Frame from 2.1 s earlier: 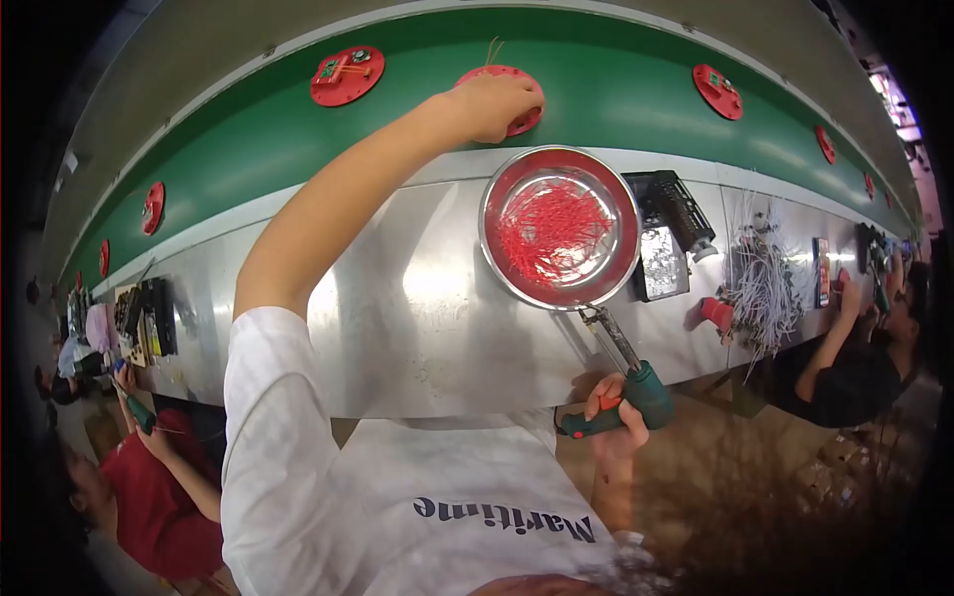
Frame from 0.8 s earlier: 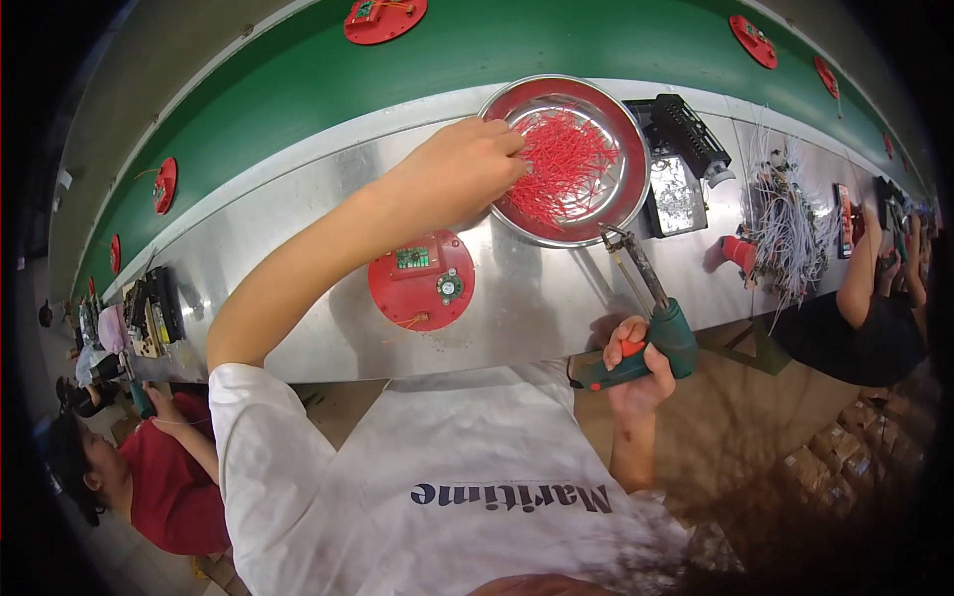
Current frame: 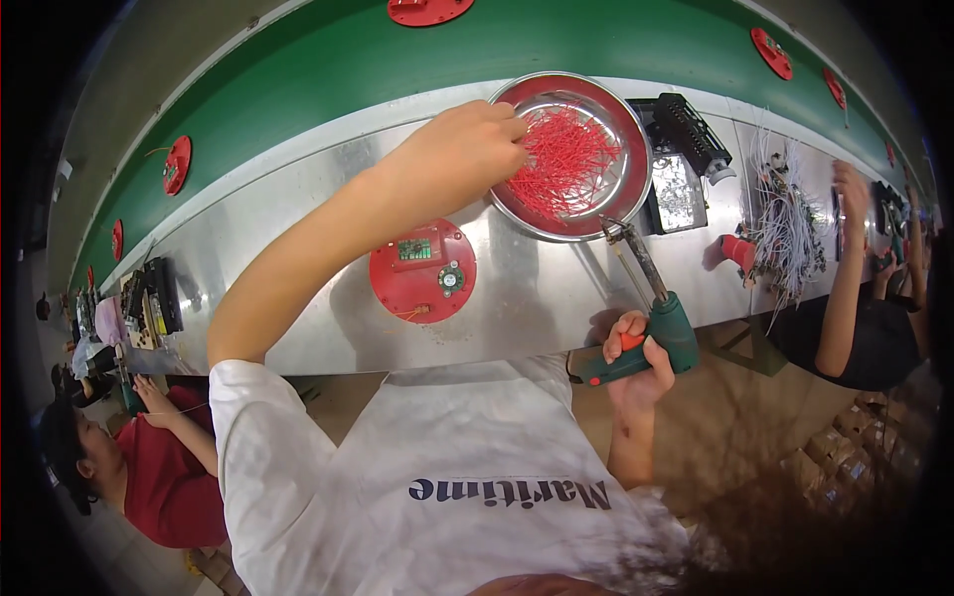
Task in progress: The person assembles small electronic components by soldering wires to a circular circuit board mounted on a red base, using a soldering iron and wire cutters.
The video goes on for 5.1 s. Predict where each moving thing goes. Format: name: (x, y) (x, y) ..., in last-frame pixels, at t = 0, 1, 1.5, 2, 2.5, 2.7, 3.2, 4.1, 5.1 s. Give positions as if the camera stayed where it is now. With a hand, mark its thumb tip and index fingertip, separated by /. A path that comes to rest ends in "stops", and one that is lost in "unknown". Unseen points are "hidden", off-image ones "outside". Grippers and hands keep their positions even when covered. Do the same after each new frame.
green soldering gun: hidden (665, 327) (532, 290) (524, 272) (488, 283) (492, 284) (499, 278) (572, 334) (559, 356)
red round base with circuit board: (423, 270) (423, 270) (423, 270) (424, 270) (422, 305) (422, 306) (422, 304) (433, 303) (434, 303)
short red wire: hidden (521, 198) (472, 349) (461, 344) (451, 339) (449, 340) (456, 334) (429, 308) (428, 305)
left hand: (500, 169)/(505, 160) (516, 212)/(511, 203) (461, 362)/(464, 358) (422, 320)/(416, 310) (447, 351)/(449, 335) (452, 355)/(450, 336) (450, 347)/(449, 334) (433, 317)/(422, 320) (431, 314)/(424, 313)

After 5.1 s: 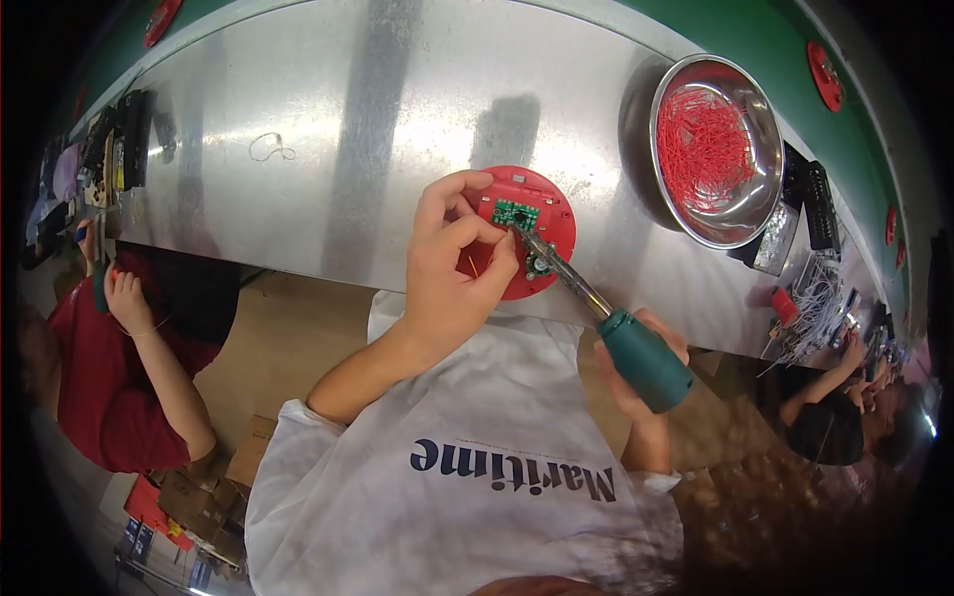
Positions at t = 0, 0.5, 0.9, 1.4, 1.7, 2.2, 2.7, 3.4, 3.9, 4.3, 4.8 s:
green soldering gun: (630, 343) (643, 351) (661, 342) (654, 327) (654, 329) (636, 322) (637, 331) (698, 347) stops
red round base with circuit board: (513, 232) (512, 233) (515, 232) (515, 233) (516, 233) (515, 233) (513, 232) (518, 234) (526, 234) (537, 235) outside
left hand: (507, 244)/(501, 242) (504, 242)/(501, 242) (504, 241)/(499, 242) (501, 241)/(497, 240) (499, 242)/(497, 242) (501, 241)/(497, 243) (505, 241)/(499, 245) (503, 243)/(496, 246) (499, 241)/(488, 243) (484, 233)/(501, 189) (697, 7)/outside
right hand: (596, 344)/(610, 334) (605, 357)/(618, 340) (627, 354)/(631, 333) (621, 341)/(616, 333) (623, 345)/(617, 337) (596, 343)/(600, 324) (595, 342)/(605, 330) (675, 361)/(669, 339) (682, 360)/(675, 337) stops

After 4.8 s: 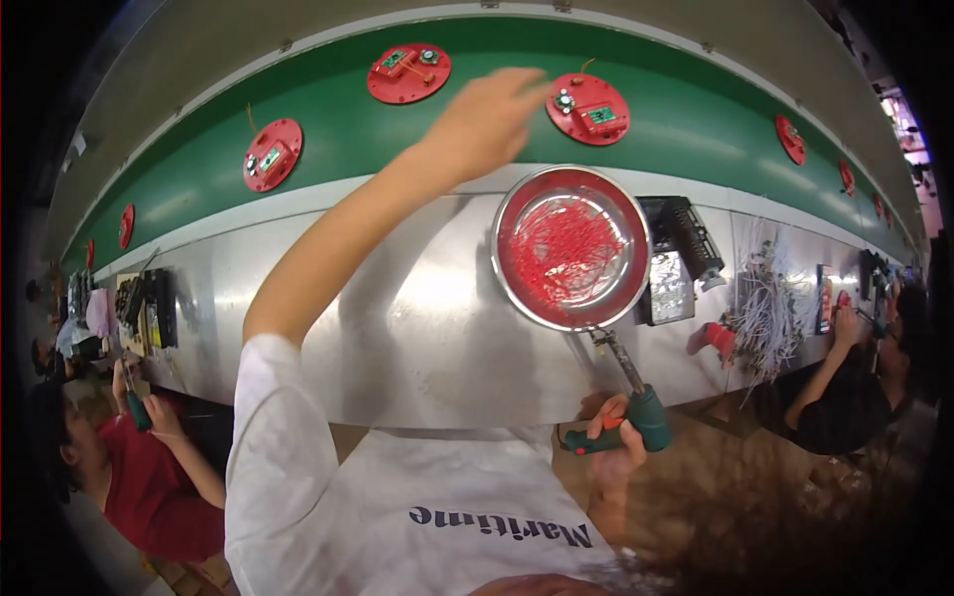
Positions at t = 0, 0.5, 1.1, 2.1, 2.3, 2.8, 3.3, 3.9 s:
green soldering gun: (641, 411) (647, 410) (649, 406) (647, 405) (639, 408) (528, 371) (528, 370) (521, 373)
red round base with circuit board: (587, 109) (566, 91) (445, 338) stops
short red wire: hidden hidden hidden (551, 225) (541, 337) (472, 422) (468, 419) (437, 393)
left hand: (521, 125)/(550, 90) (564, 102)/(585, 68) (478, 306)/(443, 277) (548, 232)/(539, 223) (521, 350)/(517, 341) (466, 474)/(459, 455) (463, 463)/(454, 447) (430, 400)/(428, 390)
right hand: (627, 425)/(614, 411) (632, 424)/(619, 409) (634, 418)/(621, 405) (631, 416)/(620, 404) (622, 419)/(610, 408) (484, 413)/(494, 380) stops

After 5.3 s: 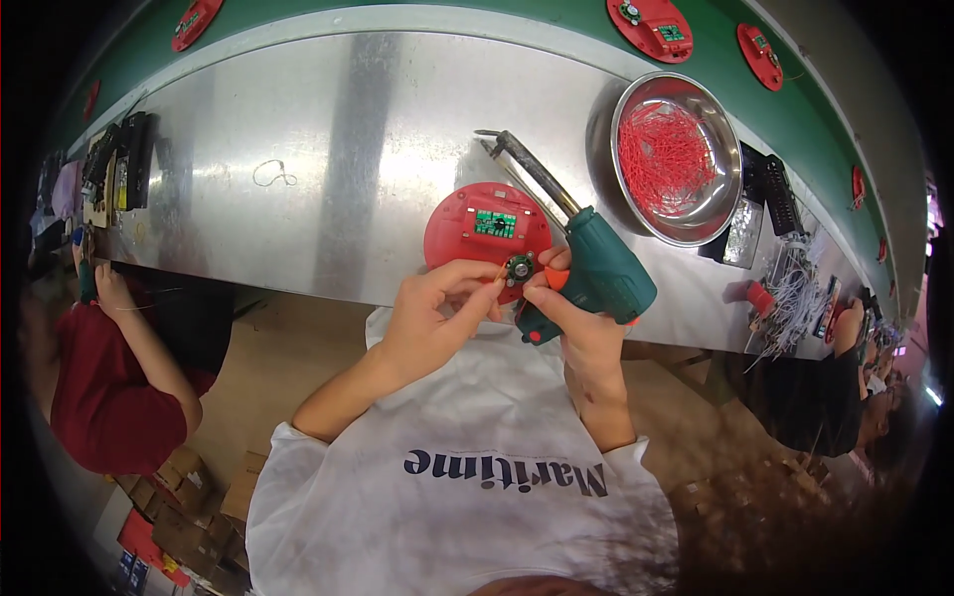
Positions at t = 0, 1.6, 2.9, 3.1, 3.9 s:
green soldering gun: (596, 253) (609, 261) (619, 335) (615, 342) (679, 346)
short red wire: (507, 277) (510, 274) (494, 246) stops
left hand: (490, 285)/(506, 279) (496, 289)/(501, 277) (489, 254)/(486, 254) (488, 253)/(485, 253) (484, 252)/(477, 254)
right hand: (531, 292)/(553, 256) (557, 281)/(565, 260) (582, 349)/(593, 336) (581, 346)/(589, 333) (655, 359)/(649, 340)

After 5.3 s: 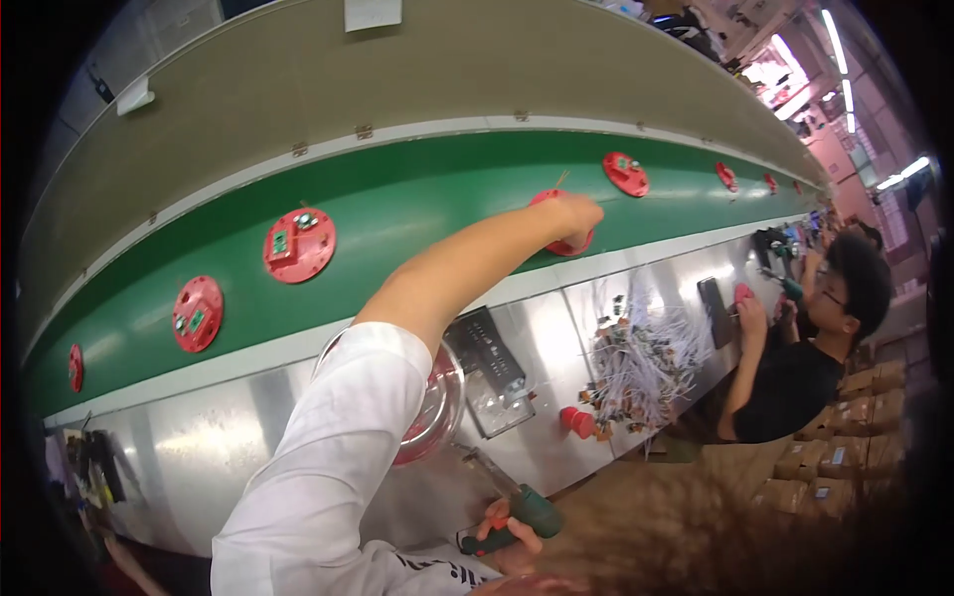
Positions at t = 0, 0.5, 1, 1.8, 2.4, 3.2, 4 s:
green soldering gun: (525, 510) (540, 494) (541, 494) (525, 499) (527, 499) (388, 504) (388, 495)
red round base with circuit board: (562, 222) (204, 408) (196, 440) stops
red round base with circuit board: (197, 313) (197, 313) (237, 304) (325, 493) stops
short red wire: hidden hidden hidden hidden (385, 395) (358, 544) (358, 540)
left hand: (573, 245)/(583, 229) (222, 402)/(208, 366) (242, 313)/(258, 281) (349, 472)/(305, 457) (381, 403)/(378, 394) (355, 553)/(345, 548) (365, 553)/(344, 542)
right hand: (514, 523)/(499, 513) (527, 505)/(513, 497) (526, 501)/(515, 493) (514, 511)/(499, 503) (514, 512)/(499, 503) (362, 541)/(366, 515) (361, 532)/(365, 506)

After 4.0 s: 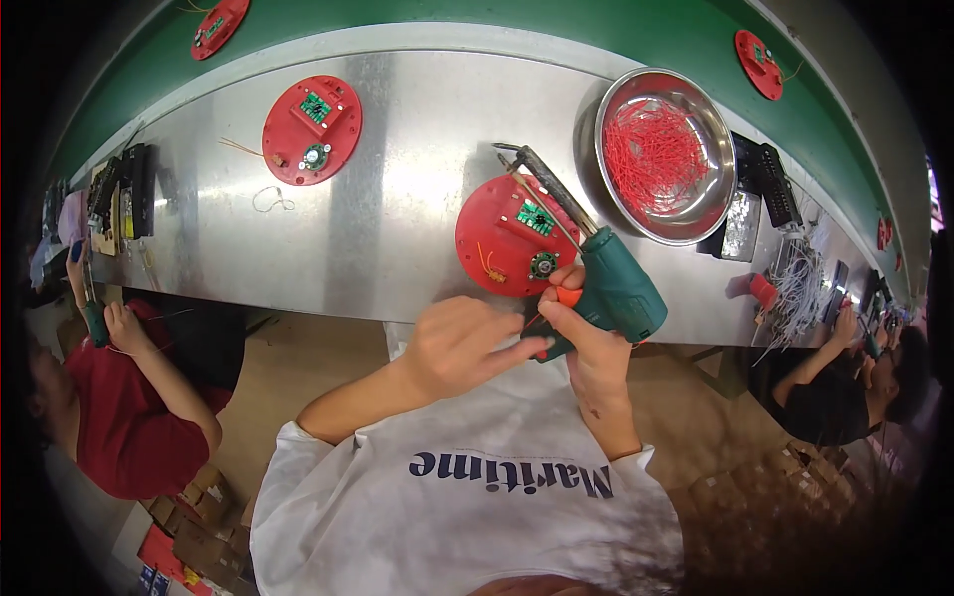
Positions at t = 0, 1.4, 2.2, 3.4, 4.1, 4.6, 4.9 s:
green soldering gun: (610, 274) (603, 273) (606, 269) (631, 342) (629, 350) (680, 347) (682, 344)
red round base with circuit board: (517, 235) (511, 259) (516, 258) stops
short red wire: (532, 320) (533, 311) (539, 306) (520, 259) stops
left hand: (526, 340)/(515, 319) (525, 321)/(531, 309) (526, 318)/(534, 305) (513, 266)/(514, 263) (512, 266)/(512, 264) (511, 266)/(509, 265) (510, 269)/(505, 269)
right hand: (545, 311)/(564, 277) (538, 308)/(563, 276) (551, 300)/(563, 276) (596, 361)/(601, 340) (595, 363)/(605, 351) (654, 360)/(646, 344) (658, 362)/(649, 340)

